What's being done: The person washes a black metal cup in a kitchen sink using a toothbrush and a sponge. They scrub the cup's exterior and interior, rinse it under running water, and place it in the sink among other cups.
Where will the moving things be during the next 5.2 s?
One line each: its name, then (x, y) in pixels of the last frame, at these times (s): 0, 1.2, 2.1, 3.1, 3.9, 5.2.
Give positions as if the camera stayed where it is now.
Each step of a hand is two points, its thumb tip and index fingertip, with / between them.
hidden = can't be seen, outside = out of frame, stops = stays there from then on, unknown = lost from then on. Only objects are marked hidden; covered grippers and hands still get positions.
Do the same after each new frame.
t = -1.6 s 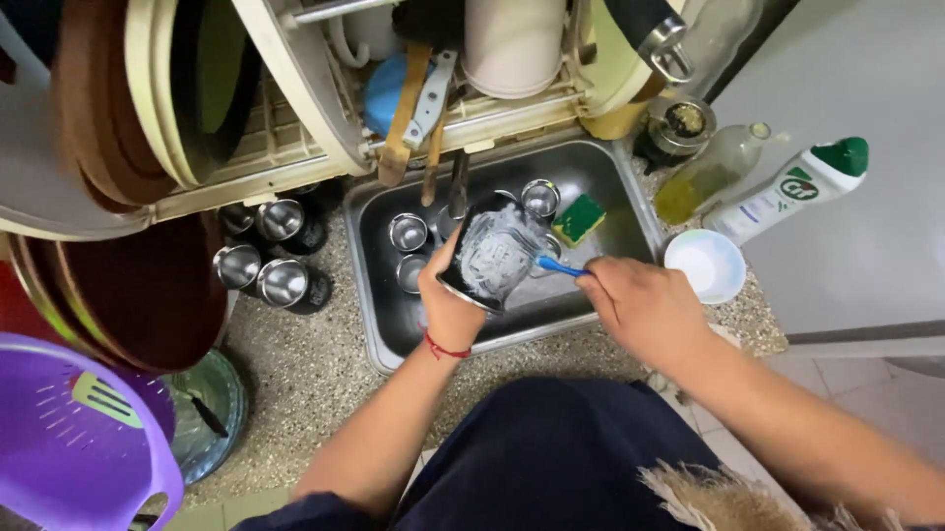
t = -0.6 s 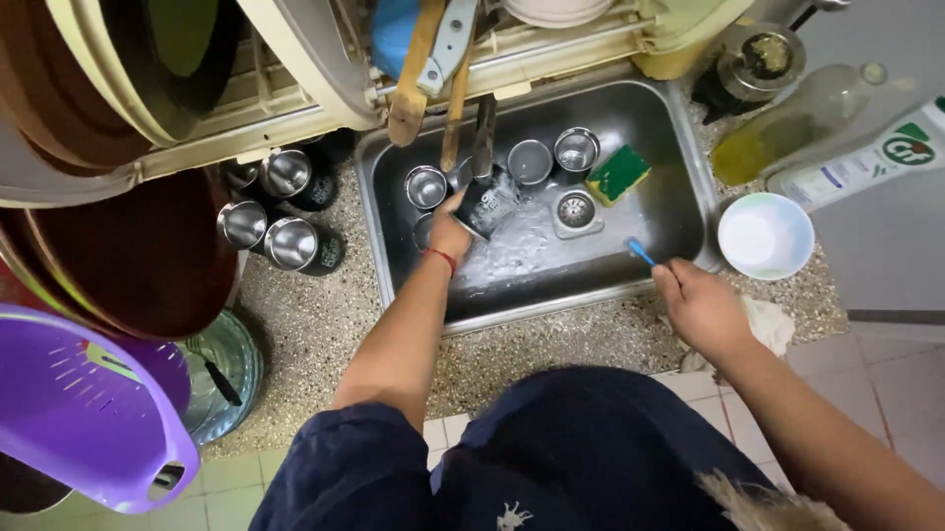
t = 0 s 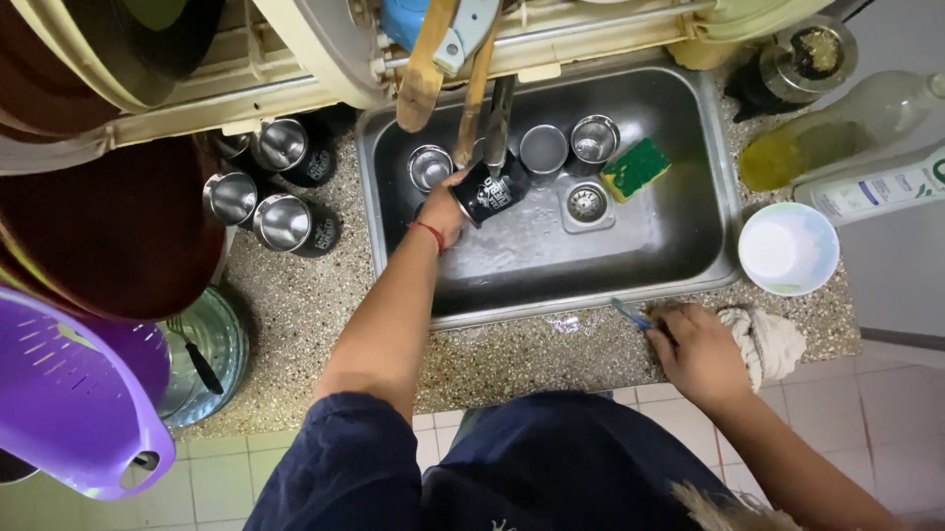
black metal cup with white logo: (490, 189) (501, 196) (495, 183) (505, 189) (489, 190) (518, 175)
left hand: (470, 171)/(479, 168) (451, 162)/(455, 149) (503, 185)/(459, 152) (490, 191)/(485, 162) (511, 198)/(477, 167) (524, 187)/(522, 173)
right hand: (648, 333)/(657, 317) (534, 185)/(525, 170) (515, 154)/(504, 171) (489, 212)/(504, 161) (513, 163)/(485, 191) (510, 190)/(513, 155)

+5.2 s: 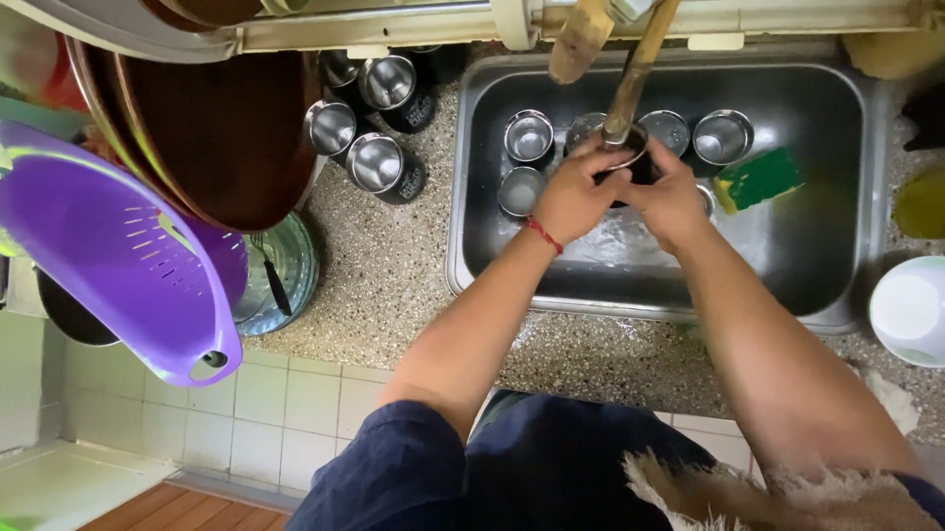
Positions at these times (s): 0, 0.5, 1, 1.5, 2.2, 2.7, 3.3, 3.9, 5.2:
black metal cup with white logo: (626, 158) (597, 186) (659, 232) (629, 251) (617, 255) (622, 255) (662, 284) (693, 307) (648, 278)
clear bottle of yellow dish soap: (923, 202) (923, 202) (923, 202) (923, 202) (923, 202) (894, 218) (789, 322) (859, 381) outside
left hand: (630, 172)/(631, 156) (616, 158)/(605, 151) (616, 221)/(619, 223) (620, 247)/(616, 245) (600, 254)/(602, 261) (603, 259)/(613, 254) (647, 288)/(644, 301) (679, 315)/(681, 320) (616, 319)/(634, 288)
right hand: (613, 173)/(625, 135) (607, 162)/(612, 160) (667, 215)/(689, 203) (718, 296)/(741, 252) outside (888, 253)/(922, 192) (837, 367)/(777, 277) (856, 426)/(833, 335) (729, 402)/(748, 366)

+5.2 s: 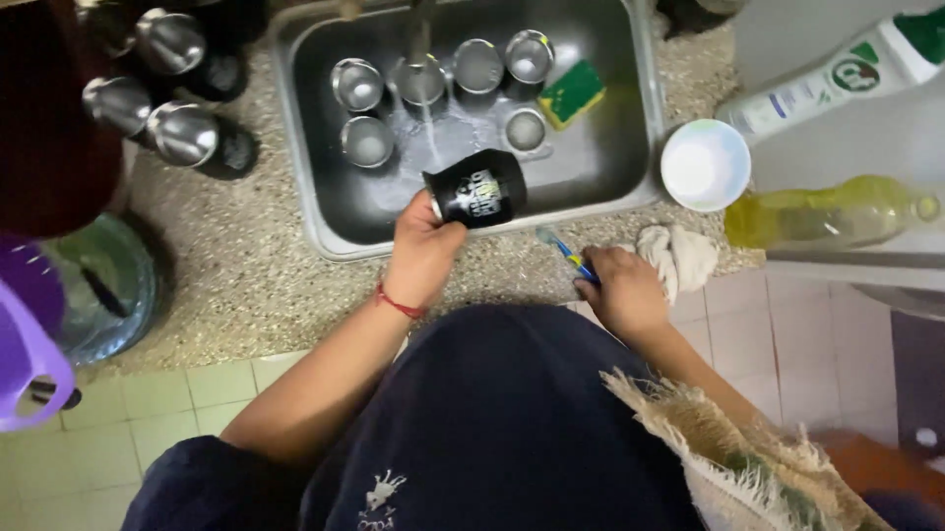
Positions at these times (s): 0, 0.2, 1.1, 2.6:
black metal cup with white logo: (475, 190) (463, 176) (441, 153) (425, 153)
blue and yellow toothbrush: (574, 258) (605, 229) (495, 180) (492, 172)
left hand: (460, 236)/(465, 202) (450, 231)/(458, 189) (447, 206)/(439, 145) (452, 224)/(444, 170)
right hand: (579, 287)/(586, 253) (595, 253)/(606, 248) (500, 202)/(502, 186) (497, 205)/(499, 190)

